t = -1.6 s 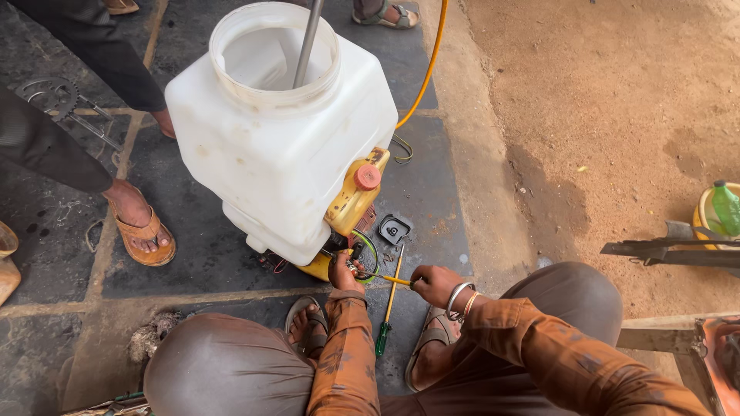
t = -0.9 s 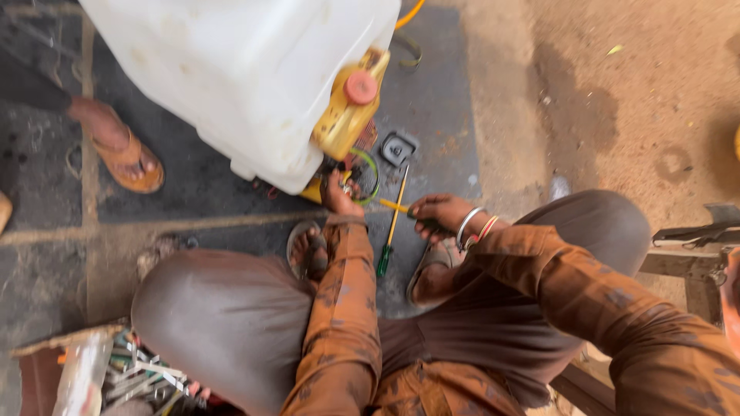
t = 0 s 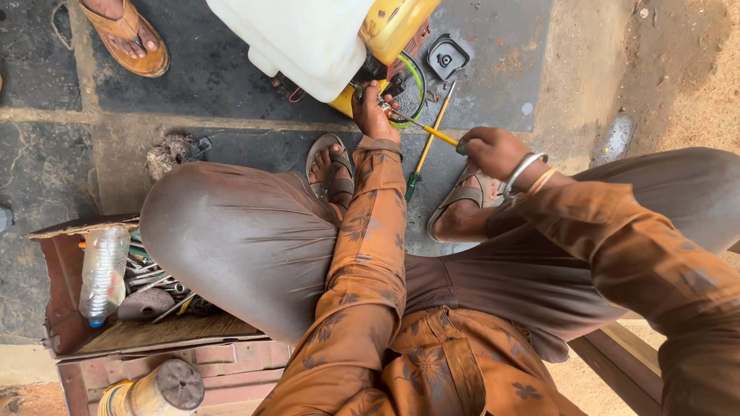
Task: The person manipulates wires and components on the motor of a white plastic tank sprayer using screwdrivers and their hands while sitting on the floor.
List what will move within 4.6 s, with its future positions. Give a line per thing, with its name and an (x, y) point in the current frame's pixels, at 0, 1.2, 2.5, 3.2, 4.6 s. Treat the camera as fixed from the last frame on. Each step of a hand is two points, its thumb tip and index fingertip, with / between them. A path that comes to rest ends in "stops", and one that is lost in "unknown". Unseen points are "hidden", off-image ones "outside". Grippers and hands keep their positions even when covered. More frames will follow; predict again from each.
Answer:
short yellow screwdriver with green handle: (442, 136) (445, 128) (447, 126) (435, 160) (411, 158)
small metal carburetor: (384, 104) (381, 103) (381, 103) (391, 100) (418, 108)
green and black fuel hoses: (420, 83) (420, 83) (420, 83) (428, 72) (434, 73)
left hand: (374, 83)/(370, 85) (344, 86)/(368, 88) (340, 94)/(371, 87) (366, 88)/(383, 86) (417, 128)/(411, 87)
right hand: (467, 144)/(465, 141) (467, 145)/(478, 140) (469, 137)/(473, 125) (436, 196)/(446, 182) (419, 112)/(420, 95)

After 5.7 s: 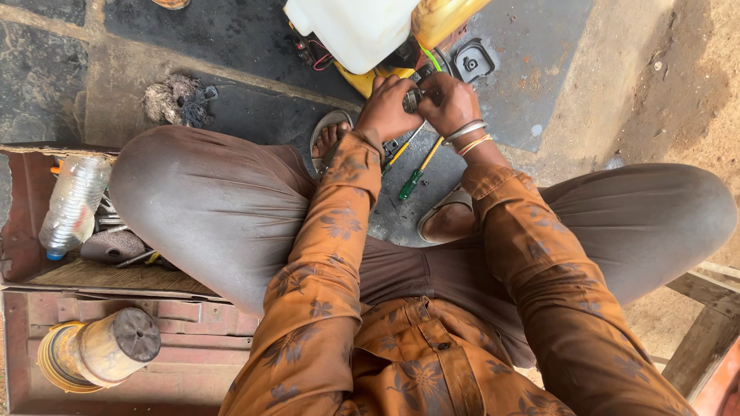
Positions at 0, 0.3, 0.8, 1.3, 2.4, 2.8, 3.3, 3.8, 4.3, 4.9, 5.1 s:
small translucent primer bulb: hidden hidden hidden hidden hidden hidden hidden hidden hidden (296, 19) (448, 85)
green and black fuel hoses: (432, 60) (435, 63) (442, 64) (430, 65) (423, 69) (424, 67) (455, 81) (453, 78) hidden hidden hidden
left hand: (417, 116)/(413, 88) (414, 105)/(412, 91) (414, 106)/(420, 94) (414, 102)/(422, 98) (413, 102)/(417, 95) (412, 102)/(416, 96) (410, 92)/(416, 89) (415, 91)/(419, 88) (419, 81)/(425, 79) stops
right hand: (429, 99)/(428, 86) (428, 100)/(425, 93) (424, 109)/(426, 101) (451, 85)/(445, 79) (420, 100)/(416, 100) (418, 101)/(413, 101) (663, 139)/(687, 112) (675, 249)/(725, 198) outside (373, 73)/outside (449, 98)/(446, 60)

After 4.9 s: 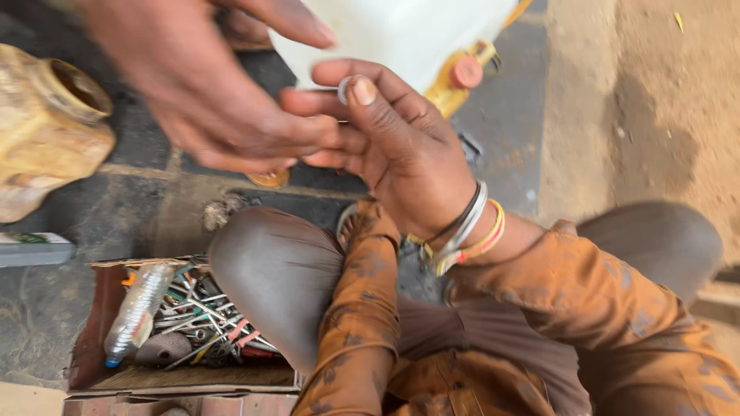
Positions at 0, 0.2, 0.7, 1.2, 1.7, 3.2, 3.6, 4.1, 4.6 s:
small metal carburetor: (412, 171) (411, 170) (421, 178) (421, 173) (420, 171) (421, 174) (419, 177) (419, 179) (419, 184)
small translucent primer bulb: (348, 90) (430, 144) (430, 163) hidden hidden hidden hidden hidden hidden
green and black fuel hoses: hidden hidden (435, 143) (434, 141) (428, 143) (413, 151) (414, 154) (404, 153) (404, 154)
left hand: (419, 165)/(422, 163) (417, 166)/(422, 164) (421, 175)/(423, 173) (422, 172)/(423, 168) (421, 171)/(423, 167) (416, 175)/(419, 165) (416, 180)/(417, 165) stops
right hand: (379, 99)/(335, 84) (431, 151)/(425, 130) (430, 167)/(429, 157) (429, 174)/(427, 168) (424, 172)/(426, 166) (429, 151)/(428, 154) (423, 154)/(421, 155) stops

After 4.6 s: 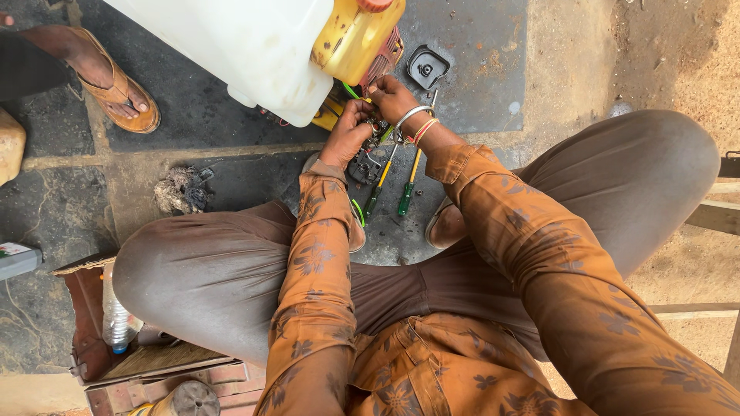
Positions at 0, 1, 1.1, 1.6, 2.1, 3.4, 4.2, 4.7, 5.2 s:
small metal carburetor: (377, 126) (374, 121) (371, 122) (378, 121) (376, 118) (380, 104) (386, 113) (387, 111) (380, 111)
green and black fuel hoses: (351, 91) (350, 92) (354, 91) (366, 90) (366, 89) (358, 84) (362, 85) (362, 82) (368, 86)
left hand: (373, 127)/(373, 108) (370, 124)/(376, 117) (368, 122)/(376, 115) (375, 115)/(379, 111) (374, 114)/(381, 109) (378, 110)/(380, 106) (377, 113)/(376, 103) (380, 114)/(378, 108) (376, 106)/(380, 102)
right hand: (370, 88)/(371, 91) (373, 87)/(376, 92) (374, 93)/(376, 94) (380, 119)/(375, 111) (377, 120)/(372, 114) (376, 104)/(379, 94) (383, 90)/(383, 91) (387, 93)/(387, 93) (388, 110)/(388, 101)

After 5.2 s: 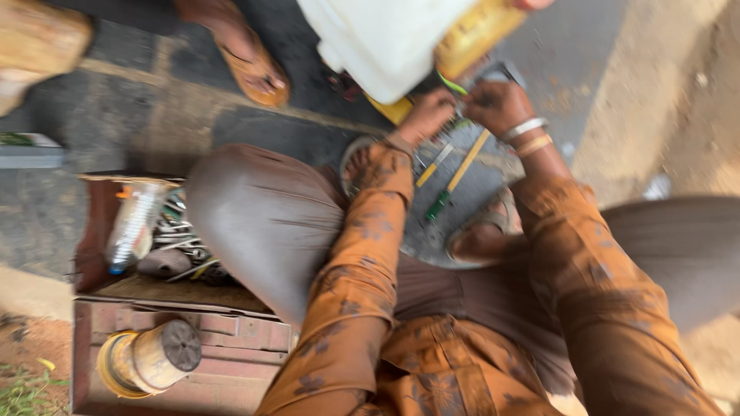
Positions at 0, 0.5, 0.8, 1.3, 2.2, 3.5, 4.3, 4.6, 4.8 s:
small metal carburetor: (457, 112) (452, 120) (451, 121) (447, 124) stops
left hand: (452, 107)/(455, 105) (451, 112)/(455, 109) (450, 112)/(456, 112) (449, 117)/(453, 115) (450, 122)/(454, 118) (443, 124)/(451, 119) stops
right hand: (469, 112)/(472, 104) (464, 116)/(459, 108) (459, 115)/(455, 111) (455, 118)/(454, 110) (453, 121)/(458, 115) (449, 119)/(454, 117) (449, 125)/(450, 120) (454, 120)/(449, 117) (457, 117)/(451, 115)

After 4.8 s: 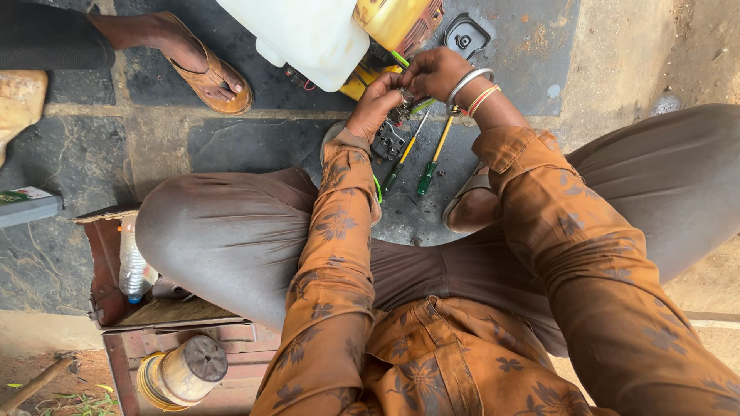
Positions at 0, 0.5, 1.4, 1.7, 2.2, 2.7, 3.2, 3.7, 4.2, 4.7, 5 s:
short yellow screwdriver with green handle: (405, 154) (405, 154) (411, 153) (414, 155) (413, 184) (410, 228) (466, 159) (451, 155) (462, 142) stops
small metal carburetor: (405, 99) (400, 98) (407, 113) (403, 111) (374, 125) (387, 125) (415, 96) (406, 98) (407, 98) (413, 99) (414, 101)
green and black fuel hoses: (400, 60) (399, 58) (433, 84) (430, 84) (395, 99) (406, 103) (448, 64) (441, 71) stops
left hand: (401, 94)/(408, 84) (396, 74)/(403, 69) (397, 91)/(393, 91) (397, 92)/(395, 87) (368, 103)/(375, 106) (382, 98)/(387, 102) (395, 73)/(399, 75) (383, 76)/(393, 82) (385, 77)/(391, 79) (393, 75)/(397, 79) (395, 77)/(398, 80)
right hand: (413, 85)/(407, 83) (410, 92)/(405, 82) (401, 166)/(415, 164) (404, 169)/(411, 168) (415, 215)/(402, 206) (432, 238)/(419, 223) (469, 197)/(478, 174) (454, 181)/(457, 169) (474, 167)/(477, 160) (477, 155)/(464, 158) (472, 164)/(478, 145)

